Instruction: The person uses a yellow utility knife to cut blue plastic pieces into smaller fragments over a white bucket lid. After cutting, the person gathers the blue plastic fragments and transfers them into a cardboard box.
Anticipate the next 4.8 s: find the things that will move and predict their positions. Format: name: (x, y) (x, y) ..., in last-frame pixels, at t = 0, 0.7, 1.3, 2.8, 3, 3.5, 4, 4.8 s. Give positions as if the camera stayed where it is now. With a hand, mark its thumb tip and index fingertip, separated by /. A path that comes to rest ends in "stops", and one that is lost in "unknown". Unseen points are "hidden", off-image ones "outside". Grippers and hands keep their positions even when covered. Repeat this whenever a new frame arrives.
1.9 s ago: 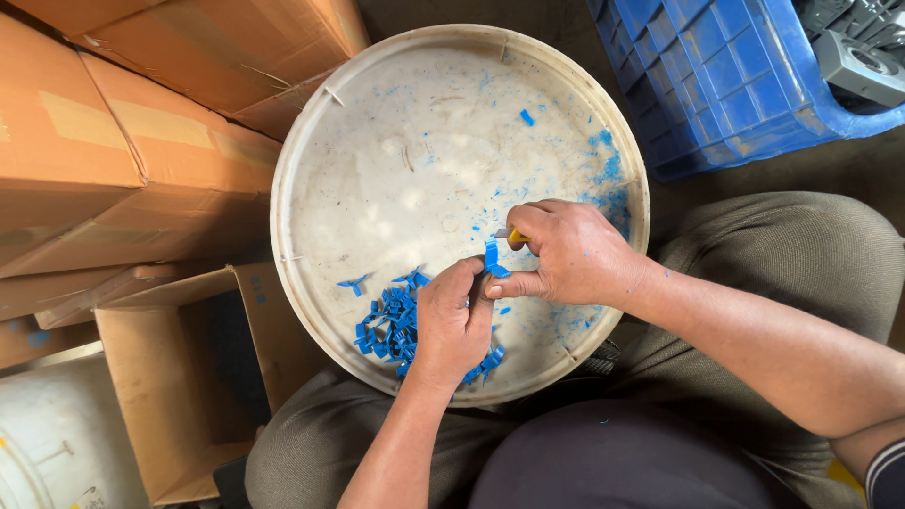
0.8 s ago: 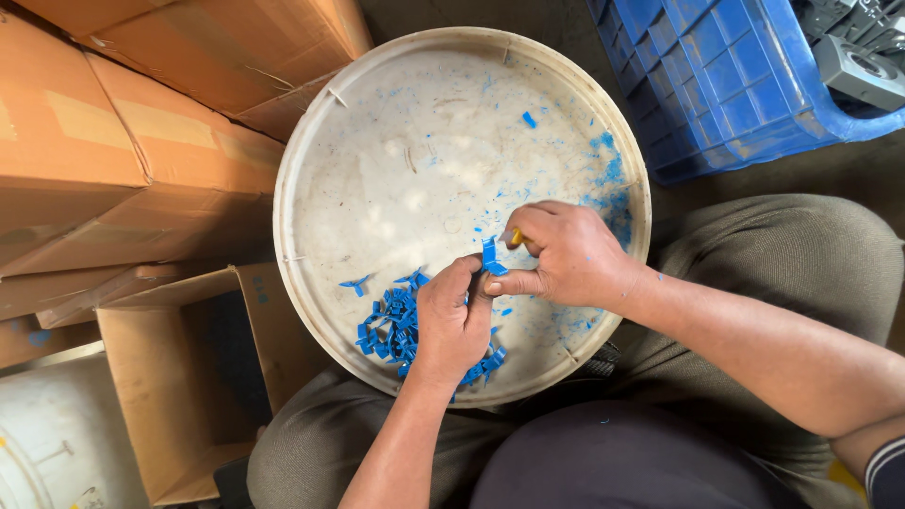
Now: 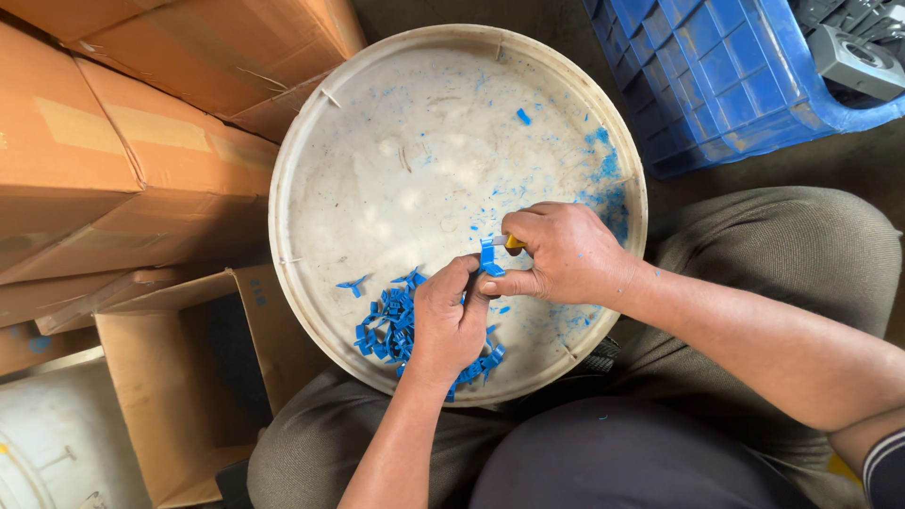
yellow utility knife: (512, 242) (511, 238) (510, 239) (530, 232) (530, 222) (517, 206) (490, 225) (490, 240)
small blue plastic piece: (489, 262) (487, 256) (487, 253) (486, 258) (489, 257) (480, 243) (462, 239) (475, 246)
left hand: (490, 279)/(488, 266) (487, 273)/(485, 262) (489, 272)/(487, 259) (488, 267)/(483, 254) (491, 266)/(484, 252) (495, 269)/(502, 256) (475, 254)/(460, 217) (491, 264)/(474, 228)
right hand: (484, 296)/(515, 243) (483, 290)/(516, 237) (482, 289)/(515, 236) (507, 269)/(508, 252) (506, 255)/(492, 236) (505, 220)/(493, 223) (489, 233)/(481, 220) (487, 239)/(483, 224)

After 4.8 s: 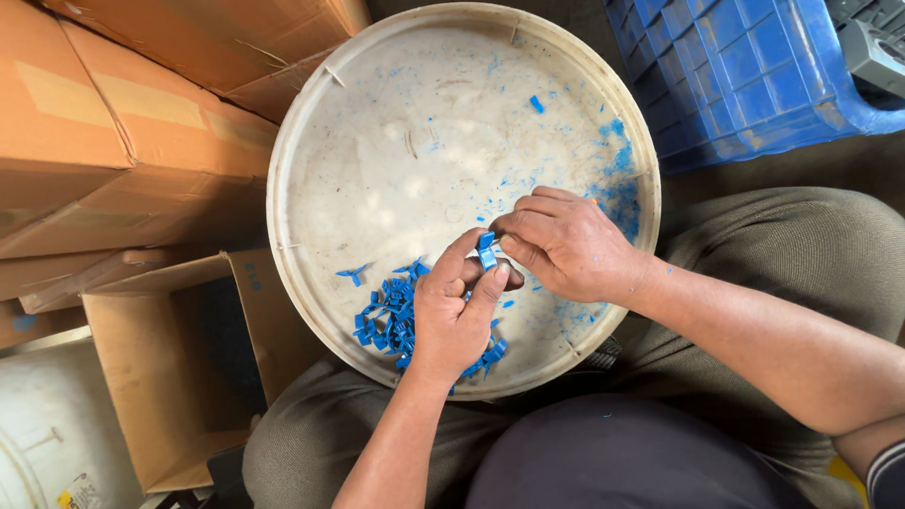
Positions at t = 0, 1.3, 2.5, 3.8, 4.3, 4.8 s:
yellow utility knife: (503, 245) (549, 257) hidden hidden (507, 329) (507, 329)
small blue plastic piece: (486, 250) (376, 330) hidden hidden hidden hidden
large handful of blue plastic pieces: (394, 315) (394, 315) (402, 376) (434, 306) (428, 287) (54, 433)
left hand: (503, 270)/(486, 231) (403, 329)/(389, 312) (357, 388)/(335, 349) (445, 325)/(407, 278) (421, 365)/(364, 296) (124, 466)/outside
right hand: (501, 244)/(497, 228) (522, 284)/(514, 263) (472, 438)/(435, 335) (452, 353)/(423, 287) (448, 333)/(412, 259) (115, 402)/outside

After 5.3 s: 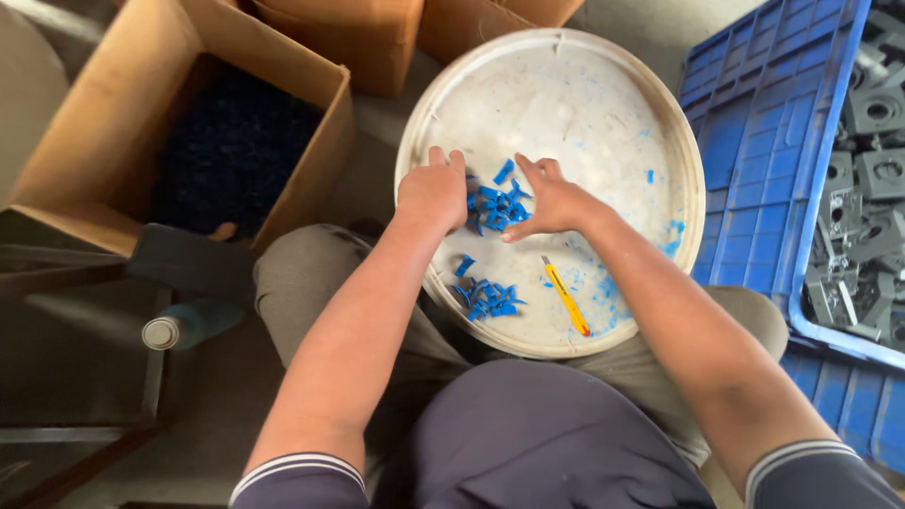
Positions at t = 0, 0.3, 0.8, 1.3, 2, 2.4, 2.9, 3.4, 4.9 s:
yellow utility knife: (567, 297) (567, 297) (567, 297) (567, 297) (567, 297) (567, 297) (567, 297) (567, 297) (601, 345)
white bucket lid: (550, 192) (550, 192) (550, 192) (550, 192) (550, 192) (550, 192) (550, 192) (550, 192) (554, 222)
handful of blue plastic pieces: (495, 204) (504, 209) (514, 171) hidden hidden hidden hidden hidden hidden
handful of blue plastic pieces: (486, 297) (486, 297) (486, 297) (486, 297) (511, 292) (531, 259) (489, 223) (508, 226) hidden
left hand: (449, 206)/(451, 159) (488, 204)/(488, 189) (505, 189)/(501, 162) (337, 166)/(292, 83) (500, 301)/(501, 279) (524, 254)/(525, 242) (480, 191)/(489, 202) (453, 187)/(500, 198) (452, 135)/(430, 145)
right hand: (505, 245)/(518, 150) (488, 239)/(490, 172) (507, 198)/(507, 158) (468, 199)/(459, 126) (509, 308)/(508, 274) (525, 277)/(526, 242) (522, 306)/(520, 282) (538, 249)/(535, 225) (591, 370)/(591, 355)

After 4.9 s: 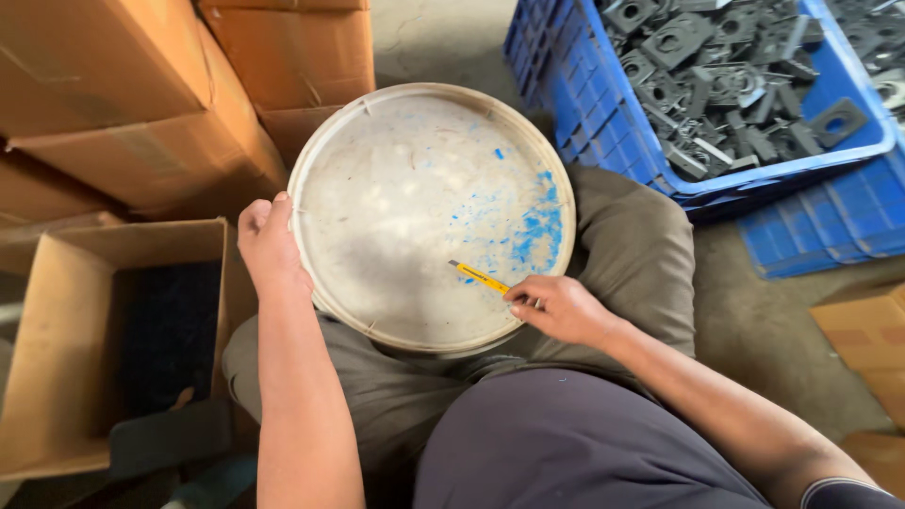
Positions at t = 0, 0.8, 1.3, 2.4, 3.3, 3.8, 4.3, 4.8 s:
yellow utility knife: (488, 281) (481, 187) stops
white bucket lid: (431, 218) (437, 187) (447, 191) (448, 180) (442, 172) (475, 139) (484, 122) (470, 120)
left hand: (283, 198)/(270, 215) (331, 202)/(290, 216) (342, 188)/(295, 205) (307, 188)/(293, 210) (304, 203)/(292, 211) (364, 165)/(335, 143) (403, 173)/(350, 142) (400, 181)/(392, 172)
right hand: (515, 311)/(512, 300) (542, 150)/(561, 161) (547, 147)/(566, 162) (567, 143)/(568, 156) (580, 133)/(578, 157) (589, 118)/(584, 119) (599, 117)/(602, 115) (410, 273)/(375, 253)

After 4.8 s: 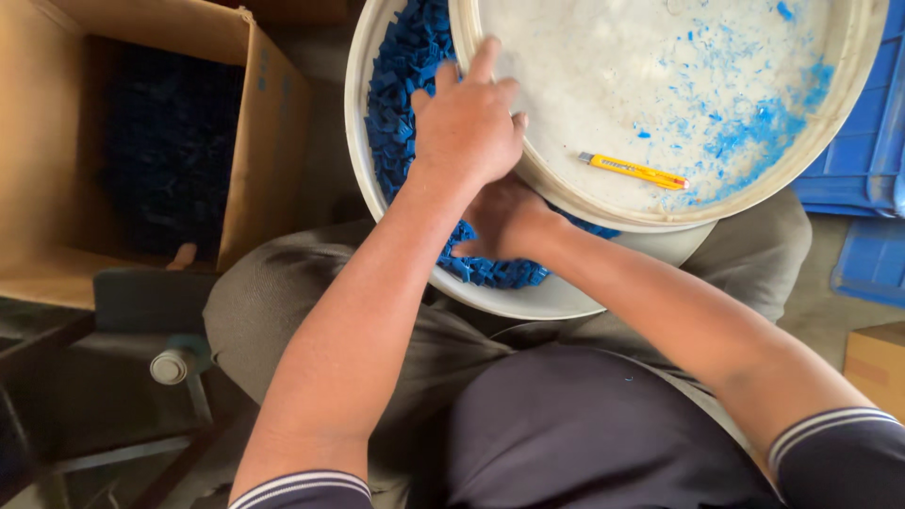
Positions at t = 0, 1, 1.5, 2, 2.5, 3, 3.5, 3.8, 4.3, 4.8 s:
white bucket lid: (665, 49) (673, 12) (658, 12) (651, 22) (645, 34) (636, 45) (640, 35) (647, 33) (649, 1) outside
handful of blue plastic pieces: hidden hidden (446, 245) (499, 259) outside stops
handful of blue plastic pieces: hidden hidden hidden hidden hidden hidden hidden (487, 243) (483, 237) (567, 171)
left hand: (518, 127)/(508, 103) (495, 177)/(507, 130) (484, 141)/(494, 97) (477, 130)/(503, 91) (466, 123)/(506, 88) (479, 126)/(506, 90) (487, 123)/(511, 86) (489, 124)/(510, 86) (485, 125)/(499, 87) (476, 122)/(495, 90)
right hand: (477, 247)/(440, 203) (461, 278)/(416, 221) (458, 275)/(423, 235) (506, 294)/(489, 241) (632, 17)/outside (488, 251)/(513, 180) (459, 280)/(465, 205) (479, 273)/(466, 215) (484, 257)/(471, 216) (575, 187)/(558, 136)

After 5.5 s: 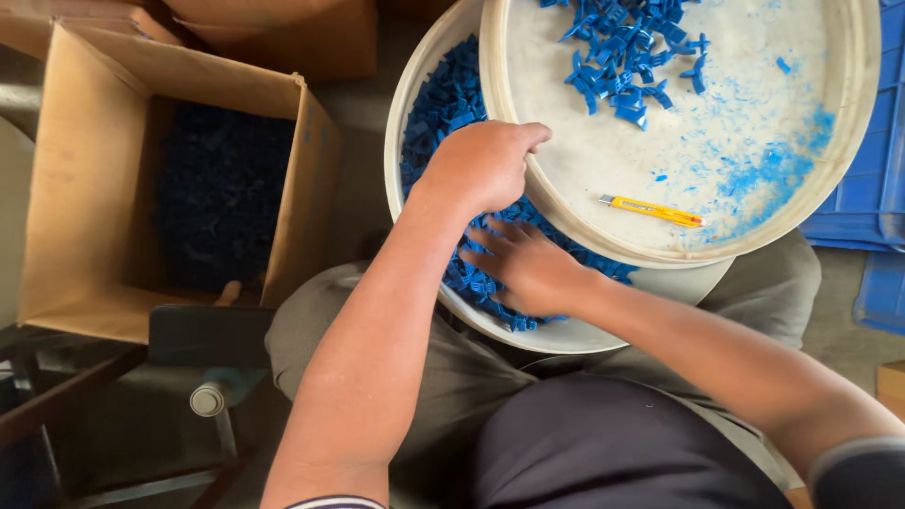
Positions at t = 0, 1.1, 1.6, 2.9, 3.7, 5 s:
white bucket lid: (679, 88) (679, 85) (680, 72) (677, 84) (682, 61) (681, 66)
handful of blue plastic pieces: hidden hidden (441, 255) (613, 49) hidden hidden
left hand: (509, 166)/(545, 140) (518, 167)/(537, 140) (508, 167)/(528, 138) (519, 156)/(542, 131) (514, 167)/(526, 137) (510, 170)/(523, 137)
right hand: (498, 300)/(466, 256) (465, 288)/(431, 241) (460, 277)/(428, 249) (511, 307)/(449, 285) (503, 310)/(438, 265) (492, 306)/(453, 275)

